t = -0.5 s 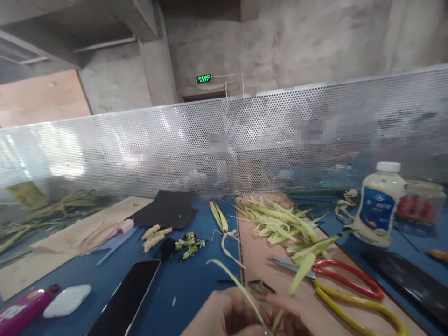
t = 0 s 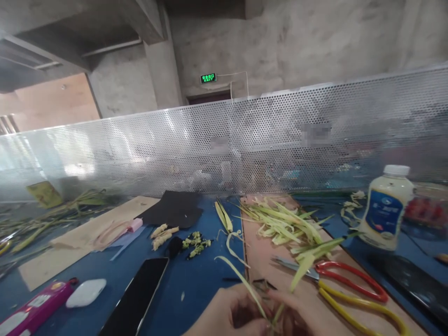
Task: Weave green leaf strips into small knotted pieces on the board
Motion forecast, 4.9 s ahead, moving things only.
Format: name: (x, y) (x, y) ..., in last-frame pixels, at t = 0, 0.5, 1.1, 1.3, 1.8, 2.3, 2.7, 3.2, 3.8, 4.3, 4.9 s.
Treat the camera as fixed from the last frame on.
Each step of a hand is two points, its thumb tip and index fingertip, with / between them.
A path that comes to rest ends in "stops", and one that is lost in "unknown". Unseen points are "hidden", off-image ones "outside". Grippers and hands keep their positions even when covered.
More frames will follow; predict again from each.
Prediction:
knotted green leaf strip piece with long ends: (270, 325) (273, 327) (282, 305) (287, 287) (286, 296) (283, 297) (280, 297) (281, 304) (282, 299) (289, 293) (285, 285)
left hand: (272, 331)/(273, 321) (269, 323)/(274, 323) (279, 292)/(280, 306) (284, 277)/(281, 300) (281, 283)/(281, 308) (272, 277)/(274, 302) (269, 273)/(273, 293) (277, 285)/(279, 310) (269, 276)/(274, 296) (273, 279)/(275, 294) (285, 294)/(286, 308)

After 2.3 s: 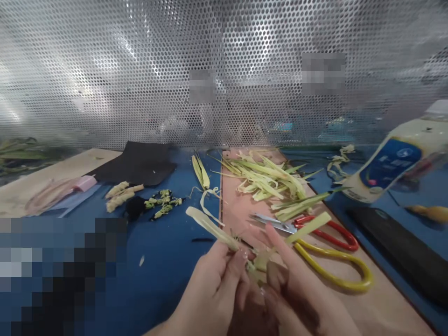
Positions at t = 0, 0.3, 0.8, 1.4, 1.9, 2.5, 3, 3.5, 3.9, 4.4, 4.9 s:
knotted green leaf strip piece with long ends: (258, 265) (254, 267) (255, 280) (257, 271) (266, 263) (262, 253) (255, 247) (249, 251) (245, 253) (250, 252) (249, 249)
left hand: (247, 248)/(246, 273) (245, 245)/(247, 264) (253, 259)/(251, 280) (244, 247)/(247, 263) (248, 251)/(249, 264) (261, 266)/(259, 276) (256, 255)/(255, 267) (257, 258)/(254, 272) (252, 249)/(250, 263) (257, 258)/(246, 259) (251, 258)/(249, 258)
right hand: (272, 291)/(274, 231) (270, 293)/(268, 231) (268, 285)/(263, 223) (271, 294)/(267, 227) (281, 267)/(283, 219) (275, 260)/(280, 217) (269, 255)/(268, 216) (272, 267)/(263, 227) (273, 273)/(260, 230) (271, 260)/(264, 224) (267, 274)/(258, 225)

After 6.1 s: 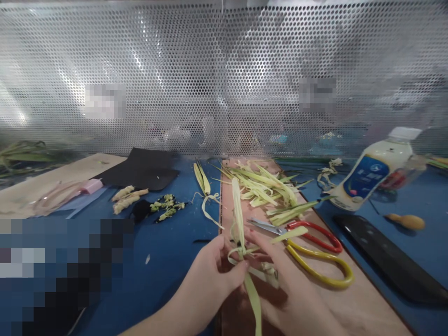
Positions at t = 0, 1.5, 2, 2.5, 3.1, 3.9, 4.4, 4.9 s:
knotted green leaf strip piece with long ends: (242, 252) (248, 260) (244, 243) (245, 263) (251, 272) (246, 257) (248, 257) (247, 271)
left hand: (248, 263)/(239, 262) (262, 274)/(255, 262) (247, 245)/(244, 247) (257, 272)/(247, 266) (264, 287)/(253, 276) (252, 262)/(241, 264) (244, 270)/(243, 264) (242, 283)/(251, 271)
right hand: (248, 282)/(249, 235) (270, 265)/(257, 259) unknown

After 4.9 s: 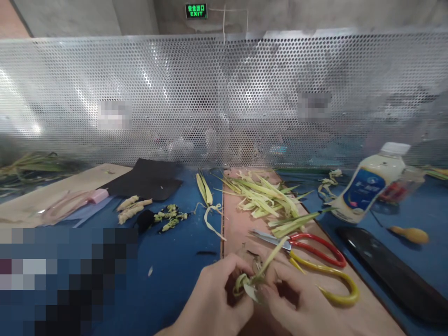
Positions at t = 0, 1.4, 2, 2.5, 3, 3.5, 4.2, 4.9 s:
knotted green leaf strip piece with long ends: (249, 284) (250, 292) (251, 296) (246, 290) (247, 278) (245, 281) (246, 281) (249, 273)
left hand: (245, 297)/(253, 285) (249, 303)/(261, 299) (251, 308)/(259, 314) (252, 303)/(247, 307) (250, 287)/(254, 288) (250, 297)/(256, 294) (236, 252)/(244, 278) (225, 238)/(220, 263)

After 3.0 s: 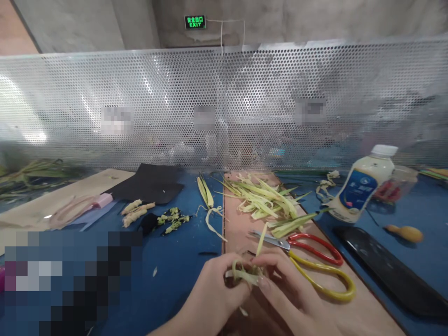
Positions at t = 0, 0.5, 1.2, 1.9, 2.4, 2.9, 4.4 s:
knotted green leaf strip piece with long ends: (248, 275) (245, 278) (246, 277) (249, 270) (241, 250) (244, 252) (251, 277)
left hand: (250, 284)/(254, 285) (250, 293)/(256, 290) (237, 250)/(244, 275) (226, 237)/(222, 261) (208, 217)/(210, 237) (226, 226)/(238, 240) (246, 260)/(248, 259)
right hand: (260, 277)/(252, 269) (256, 276)/(261, 288) (256, 283)/(251, 284) (266, 281)/(259, 235) (267, 274)/(260, 226) (266, 271)/(263, 226) (253, 284)/(250, 285)

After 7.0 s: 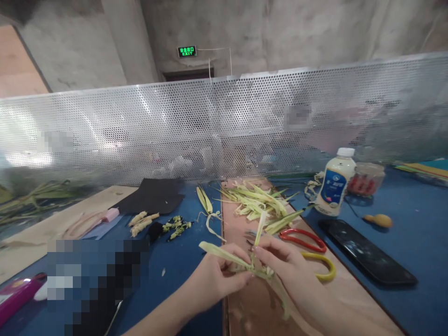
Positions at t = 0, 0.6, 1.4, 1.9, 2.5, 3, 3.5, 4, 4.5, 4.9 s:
knotted green leaf strip piece with long ends: (258, 271) (249, 263) (248, 263) (255, 267) (246, 256) (246, 256) (249, 260) (251, 263) stops
left hand: (253, 276)/(249, 272) (246, 254)/(247, 254) (245, 251)/(244, 261) (253, 269)/(257, 286) (242, 248)/(240, 267) (236, 244)/(237, 263) (242, 252)/(243, 275) (244, 259)/(243, 285) (243, 256)/(241, 283) (243, 253)/(241, 279)
right hand: (254, 248)/(259, 259) (246, 259)/(247, 261) (251, 251)/(249, 259) (252, 251)/(253, 266) (248, 255)/(247, 256) (250, 260)/(245, 249) (251, 250)/(253, 262) (255, 252)/(255, 260) stops

